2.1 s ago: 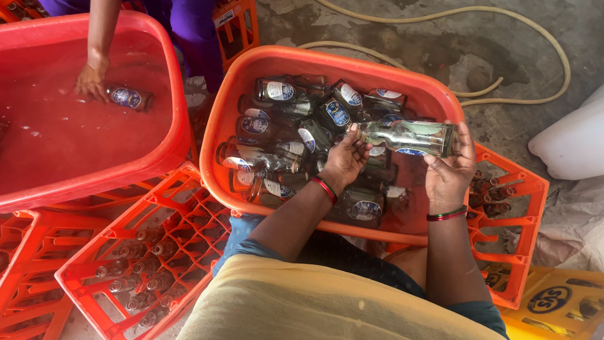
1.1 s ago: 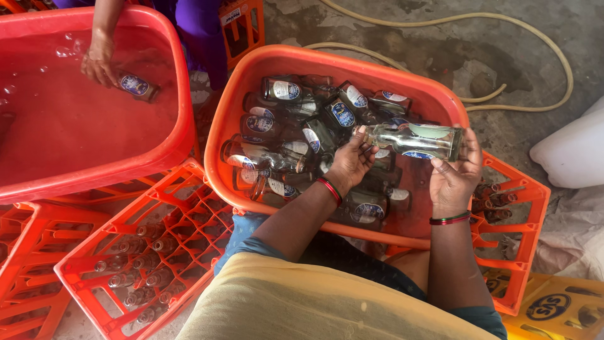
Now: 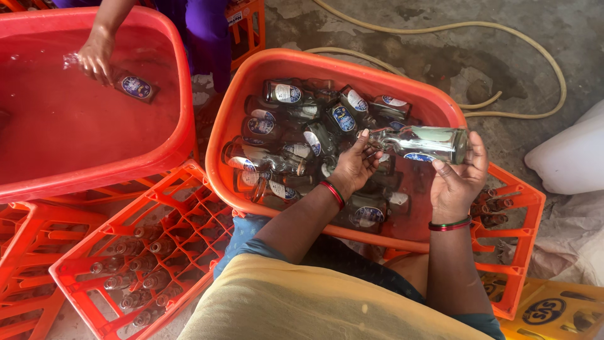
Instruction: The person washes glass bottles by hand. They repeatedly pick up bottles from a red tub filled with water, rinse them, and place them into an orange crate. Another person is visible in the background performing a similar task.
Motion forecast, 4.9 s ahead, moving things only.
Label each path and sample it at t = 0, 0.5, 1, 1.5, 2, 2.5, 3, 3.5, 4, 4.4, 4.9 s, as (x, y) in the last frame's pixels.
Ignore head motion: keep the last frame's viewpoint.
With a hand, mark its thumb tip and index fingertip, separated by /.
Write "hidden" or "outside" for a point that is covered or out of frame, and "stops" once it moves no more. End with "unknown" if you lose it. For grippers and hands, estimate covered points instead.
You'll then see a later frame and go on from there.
clear glass bottle with blue label: (421, 144) (424, 142) (426, 142) (425, 143) (393, 149) (467, 159) (499, 213) hidden hidden hidden hidden
left hand: (365, 131)/(371, 144) (367, 131)/(371, 147) (369, 132)/(371, 149) (369, 133)/(370, 150) (392, 148)/(389, 127) (432, 175)/(437, 140) (388, 174)/(386, 166) (361, 151)/(356, 146) (301, 98)/(302, 97) (262, 89)/(263, 87) (258, 93)/(261, 92)
right hand: (437, 160)/(472, 135) (434, 160)/(472, 133) (434, 158)/(473, 130) (433, 158)/(471, 131) (429, 161)/(427, 144) (463, 169)/(491, 160) (490, 206)/(501, 206) (446, 210)/(453, 210) (436, 141)/(438, 135) (299, 140)/(294, 137) (298, 133)/(296, 129)

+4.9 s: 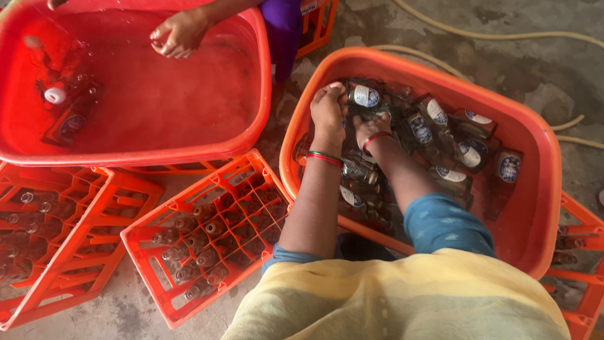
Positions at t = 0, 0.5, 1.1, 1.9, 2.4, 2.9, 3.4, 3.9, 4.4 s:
clear glass bottle with blue label: hidden (360, 131) (445, 122) (484, 180) (487, 178) (496, 178) (479, 172) (474, 174) (462, 171)
left hand: (337, 85)/(340, 85) (358, 103)/(354, 90) (444, 138)/(428, 89) (427, 147)/(418, 148) (423, 152)/(417, 156) (446, 154)/(445, 156) (451, 141)/(444, 143) (427, 148)/(417, 154) (422, 132)/(425, 140)
right hand: (362, 131)/(359, 126) (365, 141)/(367, 124) (471, 123)/(477, 109) (490, 185)/(510, 174) (501, 180)/(524, 170) (524, 183)/(495, 179) (508, 184)/(481, 180) (512, 187)/(495, 183) (497, 179)/(484, 178)

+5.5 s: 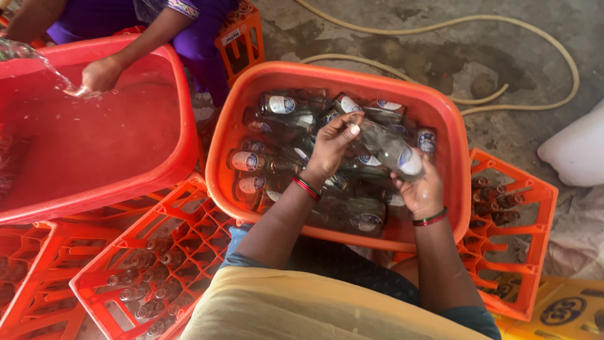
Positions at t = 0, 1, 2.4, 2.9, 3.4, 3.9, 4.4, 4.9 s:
clear glass bottle with blue label: (389, 148) (394, 150) (402, 151) (404, 148) (393, 152) (391, 148) stops
left hand: (357, 128)/(360, 116) (342, 130)/(347, 142) (347, 146)/(355, 158) (375, 139)/(381, 130) (368, 143)/(376, 130) (356, 150)/(361, 140) stops
right hand: (427, 155)/(412, 151) (418, 145)/(422, 144) (418, 149)/(440, 128) (433, 154)/(404, 149) (424, 158)/(402, 151) (427, 153)/(429, 141) (423, 148)/(430, 139) (424, 149)/(430, 139)

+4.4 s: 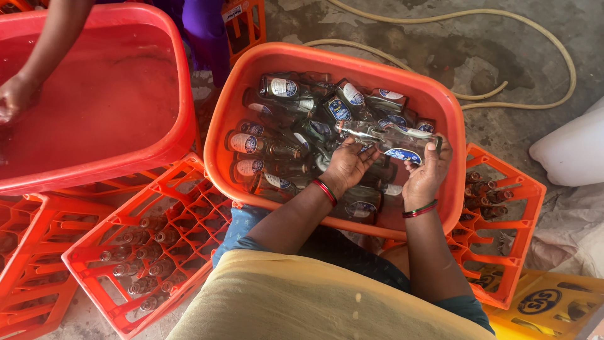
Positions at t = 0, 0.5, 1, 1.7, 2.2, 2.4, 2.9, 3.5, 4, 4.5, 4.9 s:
left hand: (362, 144)/(364, 135) (362, 145)/(367, 136) (362, 146)/(367, 138) (363, 146)/(368, 139) (364, 146)/(369, 141) (365, 145)/(371, 140) (364, 148)/(371, 138) (365, 147)/(371, 141) stops
right hand: (432, 144)/(439, 135) (433, 144)/(439, 135) (433, 144)/(441, 134) (432, 144)/(440, 134) (431, 143)/(441, 132) (433, 143)/(442, 133) (432, 144)/(443, 132) (435, 144)/(444, 133) (434, 144)/(445, 134) (431, 140)/(446, 128) (427, 140)/(448, 126)

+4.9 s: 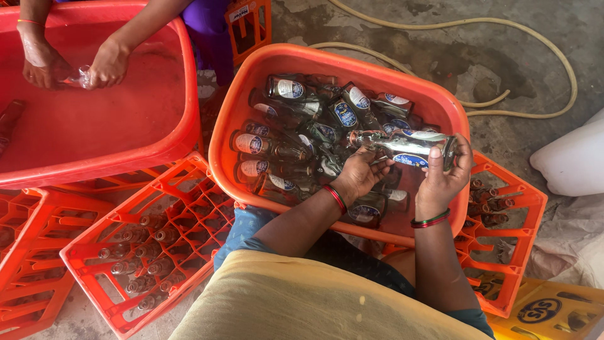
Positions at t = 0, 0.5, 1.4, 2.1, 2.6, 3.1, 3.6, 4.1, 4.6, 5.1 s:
clear glass bottle with blue label: (406, 148) (406, 149) (499, 178) (487, 227) hidden hidden hidden hidden hidden hidden
clear glass bottle with blue label: (265, 146) (265, 146) (265, 146) (265, 146) (263, 147) (260, 148) (282, 132) (332, 141) (353, 147) (365, 148)
left hand: (374, 149)/(381, 146) (373, 151)/(381, 148) (467, 198)/(496, 159) (348, 149)/(351, 138) (248, 117)/(247, 109) (252, 121)/(246, 120) (286, 146)/(290, 112) (345, 128)/(311, 98) (317, 120)/(316, 125) (328, 125)/(333, 136)
right hand: (435, 148)/(456, 135) (429, 150)/(453, 135) (495, 186)/(524, 168) (478, 225)/(490, 225) (486, 189)/(495, 186) (293, 156)/(294, 140) (300, 138)/(300, 123) (363, 171)/(368, 150) (365, 159)/(380, 141) (379, 147)/(397, 130)

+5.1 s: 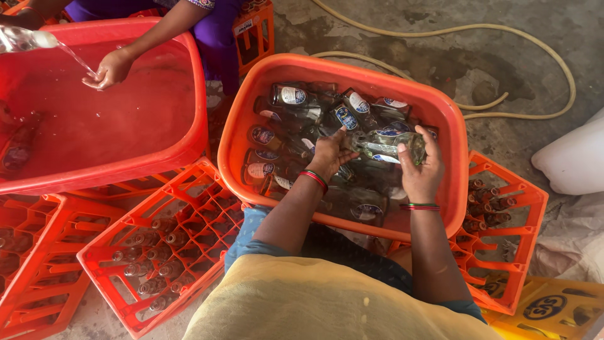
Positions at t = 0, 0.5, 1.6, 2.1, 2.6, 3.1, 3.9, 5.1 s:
clear glass bottle with blue label: (385, 146) (385, 147) (394, 160) (393, 152) (378, 145) (391, 155) (424, 151) (400, 146)
left hand: (344, 127)/(349, 137) (340, 128)/(344, 138) (362, 128)/(361, 136) (354, 127)/(353, 132) (349, 120)/(354, 125) (355, 127)/(356, 132) (380, 135)/(381, 127) (353, 122)/(349, 122)
right hand: (400, 145)/(416, 128) (394, 149)/(426, 131) (426, 158)/(413, 159) (423, 153)/(413, 151) (425, 154)/(418, 154) (434, 154)/(418, 156) (447, 147)/(426, 149) (436, 149)/(425, 149)

